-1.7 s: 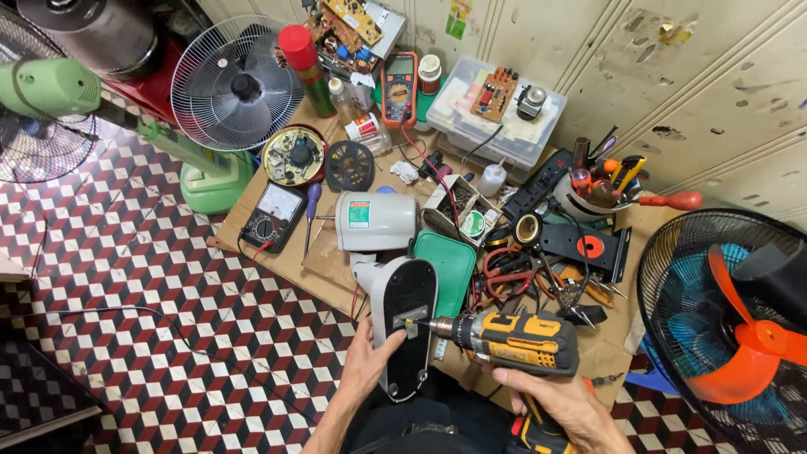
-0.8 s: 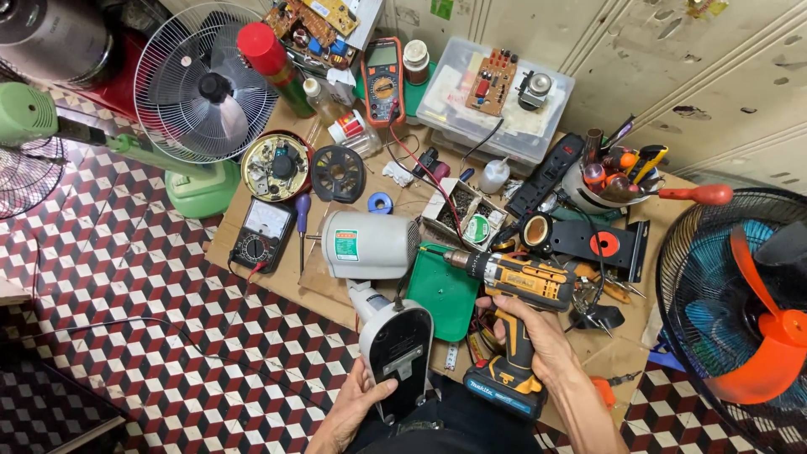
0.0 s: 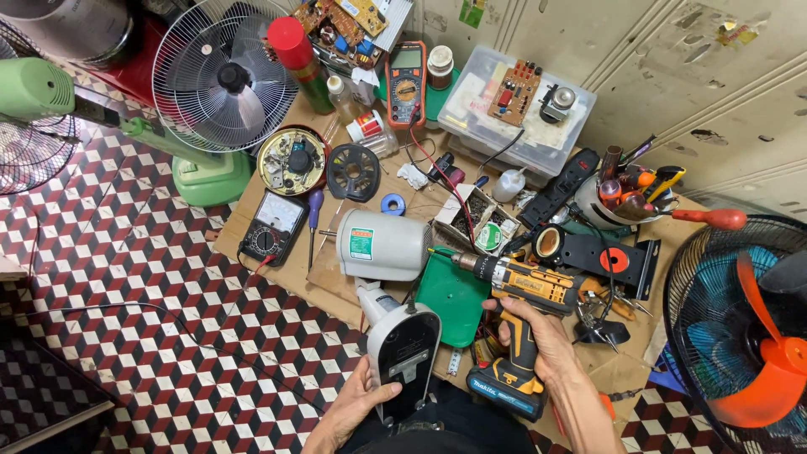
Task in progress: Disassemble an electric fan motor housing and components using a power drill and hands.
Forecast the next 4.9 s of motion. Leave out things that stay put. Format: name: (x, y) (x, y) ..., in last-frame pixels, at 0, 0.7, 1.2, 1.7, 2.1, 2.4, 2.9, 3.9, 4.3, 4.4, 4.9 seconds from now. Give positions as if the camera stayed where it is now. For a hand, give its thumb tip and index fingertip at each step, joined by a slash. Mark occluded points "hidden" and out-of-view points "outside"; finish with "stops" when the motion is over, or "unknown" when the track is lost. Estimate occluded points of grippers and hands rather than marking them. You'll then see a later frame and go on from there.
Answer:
yellow and black cordless drill: (527, 285) (510, 286) (454, 320) (421, 342) (441, 313) (432, 323) (436, 320) (424, 336) (435, 322) stops
grey vented motor cover: (383, 245) (380, 248) (361, 251) stops
grey fan body with motor and black base plate: (402, 340) (408, 343) (392, 347) (389, 351) (392, 343) (389, 348) (388, 347) stops
left hand: (398, 383)/(386, 354) (333, 244)/(340, 253) (310, 252)/(353, 245) (367, 253)/(318, 251) (360, 252)/(324, 236) stops
right hand: (507, 300)/(498, 294) (482, 303)/(478, 294) (438, 353)/(441, 319) (416, 367)/(423, 305) (427, 351)/(431, 316) (419, 355)/(420, 325) (423, 354)/(426, 327) (414, 364)/(423, 316) (421, 355)/(423, 326) (418, 359)/(417, 329) (416, 359)/(417, 332)

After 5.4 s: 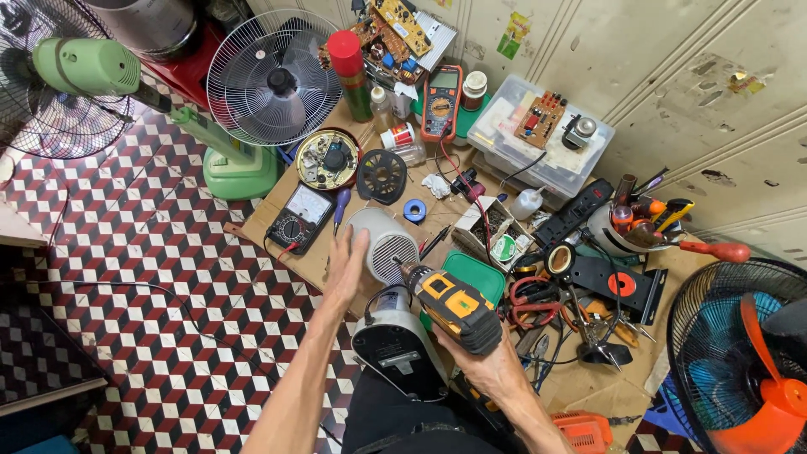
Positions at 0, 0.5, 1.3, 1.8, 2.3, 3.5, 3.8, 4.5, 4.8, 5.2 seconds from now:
yellow and black cordless drill: (456, 308) (472, 302) (541, 325) (545, 318) (508, 293) (507, 297) stops
grey vented motor cover: (383, 245) (394, 249) (400, 253) (351, 172) (282, 258) (279, 272) (297, 285) (317, 299) (345, 297) (356, 303)
left hand: (364, 235)/(345, 223) (374, 283)/(415, 220) (395, 283)/(417, 221) (360, 224)/(327, 124) (308, 287)/(246, 235) (311, 295)/(243, 251) (327, 310)/(259, 262) (350, 328)/(281, 275) (377, 326)/(305, 270) (380, 335)/(314, 274)
right hand: (440, 339)/(440, 317) (445, 327)/(451, 301) (509, 355)/(513, 340) (515, 333)/(509, 319) (487, 306)/(485, 306) (484, 333)/(514, 327) (487, 338)/(518, 325) (420, 357)/(453, 306) (412, 354)/(446, 302) (413, 353)/(439, 312)

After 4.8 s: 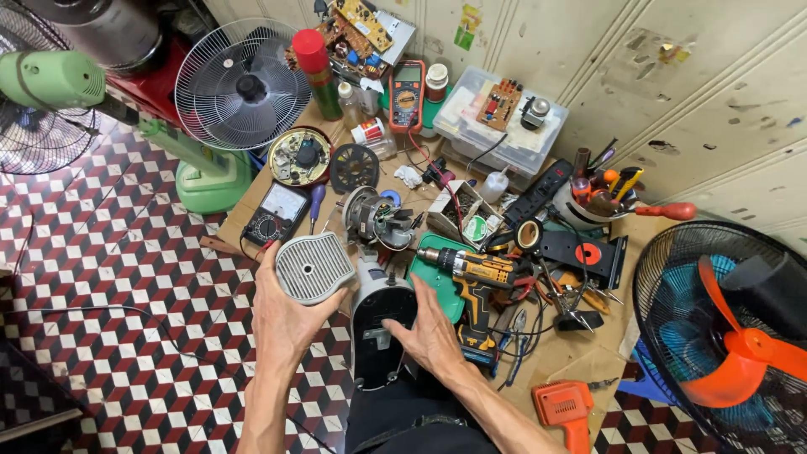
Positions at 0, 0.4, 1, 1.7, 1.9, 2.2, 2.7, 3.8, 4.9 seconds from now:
grey vented motor cover: (313, 267) (325, 274) (365, 247) (354, 257) (357, 255) (353, 252) (302, 239) (282, 237) (307, 279)
wooden-handled brush: hidden hidden hidden (606, 201) (606, 201) (648, 175) (429, 305) hidden (308, 327)
left hand: (346, 293)/(271, 243) (351, 303)/(280, 248) (392, 280)/(323, 212) (384, 287)/(306, 231) (384, 285)/(307, 230) (379, 280)/(302, 225) (338, 266)/(248, 223) (262, 236)/(289, 225) (283, 185)/(284, 188)
right hand: (386, 325)/(416, 273) (387, 325)/(412, 286) (543, 273)/(545, 263) (602, 212)/(620, 200) (609, 205)/(618, 199) (670, 185)/(678, 186) (400, 246)/(402, 238) (252, 283)/(246, 273) (296, 317)/(306, 310)

